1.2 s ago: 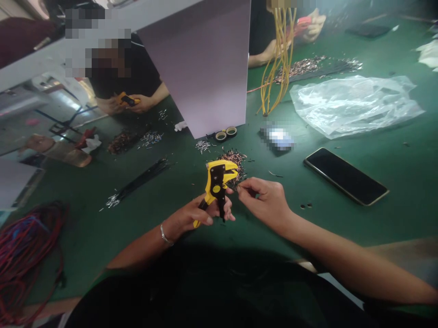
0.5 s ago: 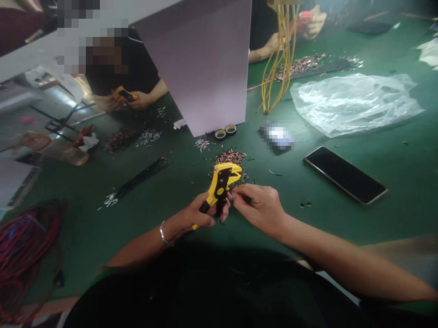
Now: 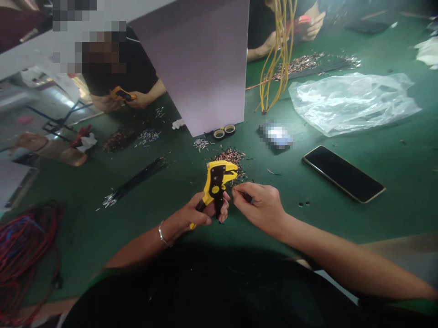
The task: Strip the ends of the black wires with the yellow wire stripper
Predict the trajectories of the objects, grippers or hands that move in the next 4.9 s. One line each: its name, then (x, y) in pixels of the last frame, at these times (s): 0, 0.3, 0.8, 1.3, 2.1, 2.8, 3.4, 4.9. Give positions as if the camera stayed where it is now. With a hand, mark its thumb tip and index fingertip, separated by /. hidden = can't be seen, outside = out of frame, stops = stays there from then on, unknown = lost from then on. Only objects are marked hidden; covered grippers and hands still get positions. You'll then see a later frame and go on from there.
yellow and black wire stripper: (216, 187) (220, 190) (219, 191) (216, 187) (209, 180) (210, 186) stops
short black wire piece: (232, 189) (231, 191) (229, 191) (226, 189) (236, 173) stops
left hand: (211, 225)/(224, 202) (218, 227)/(229, 205) (222, 220)/(225, 206) (223, 210)/(220, 204) (200, 215)/(220, 199) (199, 220)/(221, 209) (205, 219)/(220, 210) (212, 221)/(217, 214)
right hand: (237, 191)/(237, 203) (234, 193)/(238, 209) (236, 195)/(239, 209) (234, 191)/(231, 200) (239, 178)/(239, 178) (238, 180)/(236, 184) (241, 181)/(235, 185) (240, 177)/(238, 185)

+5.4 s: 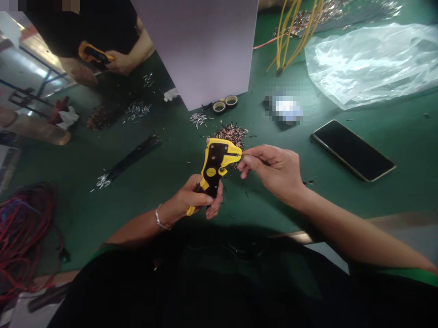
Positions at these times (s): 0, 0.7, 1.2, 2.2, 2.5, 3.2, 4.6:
yellow and black wire stripper: (212, 169) (213, 162) (210, 162) (220, 171) (221, 173) (218, 169) (199, 154)
short black wire piece: (242, 155) (244, 150) (240, 157) (233, 169) (232, 172) (227, 169) (230, 163)
left hand: (214, 203)/(220, 197) (210, 195)/(228, 177) (206, 204)/(230, 173) (221, 208)/(232, 187) (224, 206)/(226, 196) (225, 192)/(220, 188) (201, 190)/(222, 161)
right hand: (245, 157)/(240, 164) (251, 152)/(244, 158) (246, 160)/(239, 165) (240, 172)/(242, 184) (241, 176)/(242, 187) (236, 174)/(238, 184) (233, 167)/(232, 168)

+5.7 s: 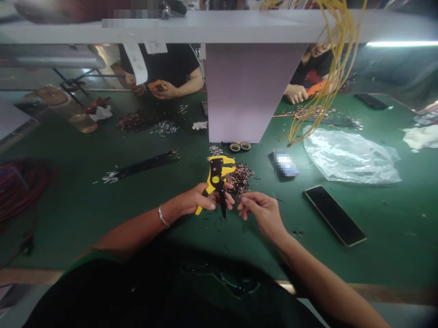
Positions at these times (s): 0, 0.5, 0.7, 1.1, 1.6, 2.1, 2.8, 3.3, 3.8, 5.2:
yellow and black wire stripper: (216, 179) (215, 177) (215, 177) (212, 178) (213, 182) (233, 185) (253, 182) (258, 180) (253, 183) (244, 192)
short black wire piece: (240, 196) (238, 196) (238, 196) (237, 197) (240, 194) (247, 191) hidden hidden hidden (228, 177)
left hand: (215, 209)/(232, 190) (216, 204)/(226, 189) (214, 205)/(222, 190) (211, 202)/(218, 188) (213, 204)/(218, 192) (237, 207)/(240, 199) (262, 204)/(254, 195) (272, 207)/(257, 189) (268, 221)/(253, 196) (230, 178)/(227, 178)
right hand: (241, 198)/(241, 199) (240, 199)/(240, 200) (239, 199)/(239, 201) (237, 199)/(238, 201) (240, 195)/(241, 197) (249, 191)/(248, 189) (254, 188)/(252, 185) (263, 185)/(261, 183) (259, 187)/(256, 186) (248, 200)/(246, 184)

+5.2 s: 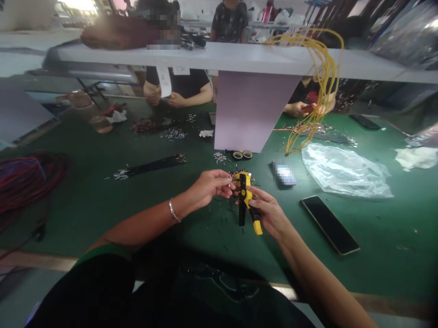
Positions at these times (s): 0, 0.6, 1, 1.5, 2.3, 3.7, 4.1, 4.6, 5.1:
yellow and black wire stripper: (245, 194) (247, 193) (249, 191) (255, 188) (258, 188) (252, 193) (252, 195) stops
short black wire piece: (232, 179) (226, 178) (229, 183) (235, 187) (246, 207) (237, 190) (239, 193) (240, 195) (240, 197)
left hand: (234, 181)/(231, 180) (226, 182)/(224, 177) (229, 185)/(227, 183) (236, 189)/(233, 188) (246, 209)/(244, 206) (235, 191)/(235, 192) (236, 196)/(236, 194) (237, 200)/(238, 196) (237, 200)/(238, 197)
right hand: (249, 202)/(247, 188) (252, 204)/(252, 180) (254, 202)/(254, 178) (259, 200)/(259, 172) (249, 206)/(258, 175) (243, 214)/(237, 201) (243, 212)/(241, 205) (243, 212)/(240, 209) (241, 211)/(240, 211)

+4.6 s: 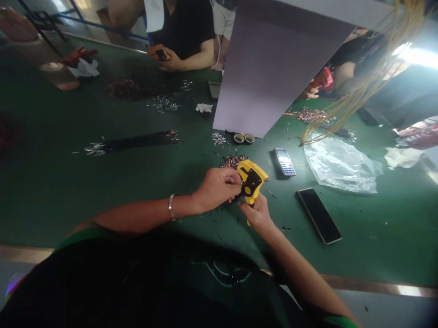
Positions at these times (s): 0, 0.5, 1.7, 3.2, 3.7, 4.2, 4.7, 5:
short black wire piece: (242, 186) (242, 188) (241, 188) (241, 188) (241, 186) (230, 172) (216, 132) hidden
left hand: (237, 191)/(238, 187) (238, 191)/(238, 188) (236, 193)/(237, 188) (236, 192)/(237, 188) (236, 190)/(238, 187) (228, 174)/(228, 173) (218, 140)/(218, 135) (203, 151)/(209, 147)

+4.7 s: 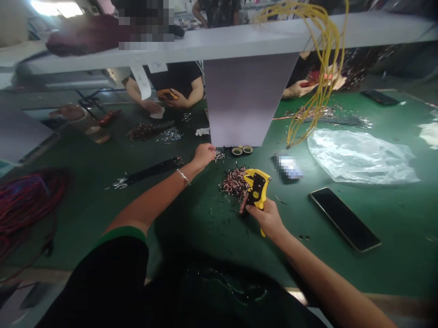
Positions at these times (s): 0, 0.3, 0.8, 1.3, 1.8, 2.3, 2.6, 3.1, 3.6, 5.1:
yellow and black wire stripper: (257, 191) (257, 191) (258, 190) (257, 190) (257, 190) (257, 190) (257, 191) (258, 193) (257, 194) (266, 188)
long thin black wire: hidden hidden hidden hidden hidden hidden hidden hidden (171, 164) (210, 189)
left hand: (218, 157)/(217, 152) (207, 169)/(212, 164) (212, 173)/(222, 171) (222, 159)/(230, 156) (215, 154)/(222, 152) (213, 163)/(219, 162) (207, 155)/(213, 153) (172, 170)/(175, 171) (174, 172)/(177, 174) (218, 170)/(217, 166)
right hand: (245, 206)/(246, 203) (246, 205)/(246, 202) (246, 205)/(246, 202) (246, 205)/(246, 201) (246, 205)/(246, 202) (245, 206)/(246, 203) (246, 206)/(246, 204) (245, 208)/(245, 207) (245, 208)/(245, 205) (255, 210)/(248, 200)

